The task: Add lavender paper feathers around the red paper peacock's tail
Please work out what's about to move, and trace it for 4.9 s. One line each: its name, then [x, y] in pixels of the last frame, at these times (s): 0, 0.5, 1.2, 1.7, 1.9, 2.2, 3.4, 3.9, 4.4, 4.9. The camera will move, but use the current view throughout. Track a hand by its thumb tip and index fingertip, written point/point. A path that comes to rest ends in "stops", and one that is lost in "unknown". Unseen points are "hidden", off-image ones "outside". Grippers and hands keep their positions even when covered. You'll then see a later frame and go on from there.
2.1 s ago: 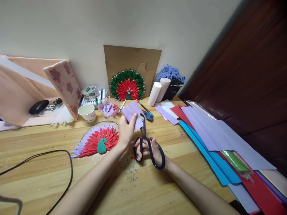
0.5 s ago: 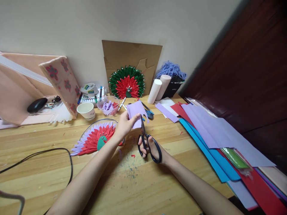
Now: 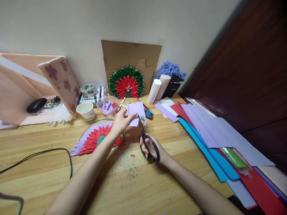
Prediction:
black scissors: [145, 137] [145, 136] [146, 136] [145, 137] [145, 137] [145, 136] [146, 136] [146, 136] [152, 129] [152, 128]
folded lavender paper sheet: [136, 113] [139, 112] [145, 115] [143, 118] [143, 119] [144, 119] [144, 124] [141, 124] [151, 123] [151, 123]
left hand: [139, 113]/[136, 111] [141, 121]/[139, 122] [142, 120]/[138, 123] [138, 118]/[136, 122] [138, 117]/[135, 121] [141, 115]/[137, 120] [143, 120]/[140, 123] [143, 121]/[140, 124] [140, 124]/[139, 125] [144, 126]/[143, 124]
right hand: [146, 138]/[141, 143] [146, 136]/[142, 141] [152, 136]/[142, 143] [149, 137]/[144, 144] [147, 138]/[144, 143] [148, 137]/[144, 143] [150, 137]/[143, 143] [148, 136]/[142, 143] [148, 129]/[149, 135] [154, 131]/[157, 129]

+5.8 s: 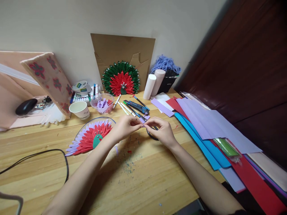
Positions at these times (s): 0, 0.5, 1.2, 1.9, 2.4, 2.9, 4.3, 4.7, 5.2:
left hand: [144, 126]/[144, 127] [142, 128]/[143, 129] [144, 127]/[145, 130] [147, 126]/[147, 127] [140, 122]/[141, 126] [143, 121]/[145, 125] [144, 126]/[144, 125] stops

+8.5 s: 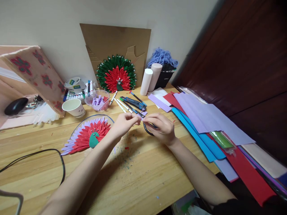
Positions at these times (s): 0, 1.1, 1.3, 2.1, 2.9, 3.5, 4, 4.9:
right hand: [147, 123]/[142, 121] [144, 121]/[147, 119] [145, 119]/[148, 118] [146, 123]/[145, 122] [143, 122]/[143, 121] [144, 124]/[144, 124] [144, 122]/[142, 121] [143, 119]/[142, 121]

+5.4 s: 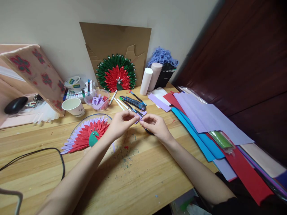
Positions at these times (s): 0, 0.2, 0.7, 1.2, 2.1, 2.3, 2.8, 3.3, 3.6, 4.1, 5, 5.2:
small lavender paper feather: [139, 119] [139, 120] [139, 122] [139, 120] [138, 120] [138, 120] [138, 119] [139, 120] [137, 120] [76, 144] outside outside
left hand: [141, 118]/[139, 119] [141, 118]/[139, 119] [140, 120]/[139, 122] [140, 117]/[138, 119] [140, 117]/[138, 116] [140, 118]/[139, 117] [140, 117]/[138, 115] [140, 119]/[140, 121] [137, 116]/[136, 120] [74, 143]/[78, 142] outside outside
right hand: [139, 123]/[141, 122] [139, 123]/[141, 123] [139, 126]/[141, 126] [142, 123]/[141, 120] [143, 123]/[140, 121] [144, 122]/[141, 121] [143, 121]/[143, 121] [144, 123]/[144, 123] [141, 124]/[141, 125] [82, 145]/[81, 146] outside outside

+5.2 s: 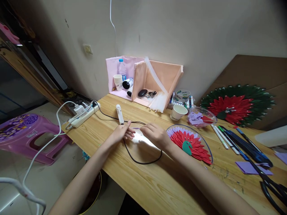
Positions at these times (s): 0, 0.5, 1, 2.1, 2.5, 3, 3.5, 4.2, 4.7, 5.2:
small lavender paper feather: [134, 130] [127, 129] [107, 125] [107, 125] [106, 124] [105, 119] [106, 121] [146, 137] [181, 138] [190, 136]
white hot glue gun: [120, 113] [120, 113] [119, 113] [121, 125] [121, 124] [120, 112] [118, 114] stops
left hand: [134, 121]/[135, 132] [129, 128]/[128, 133] [107, 124]/[108, 128] [106, 125]/[107, 128] [104, 124]/[107, 127] [103, 119]/[106, 119] [104, 122]/[106, 122] [145, 134]/[145, 129] [182, 143]/[189, 134] [187, 133]/[187, 127]
right hand: [143, 131]/[140, 133] [137, 127]/[135, 125] [117, 117]/[118, 118] [121, 130]/[122, 135] [121, 130]/[121, 134] [119, 115]/[120, 117] [116, 117]/[119, 117] [158, 127]/[156, 128] [184, 144]/[183, 144] [198, 144]/[193, 141]

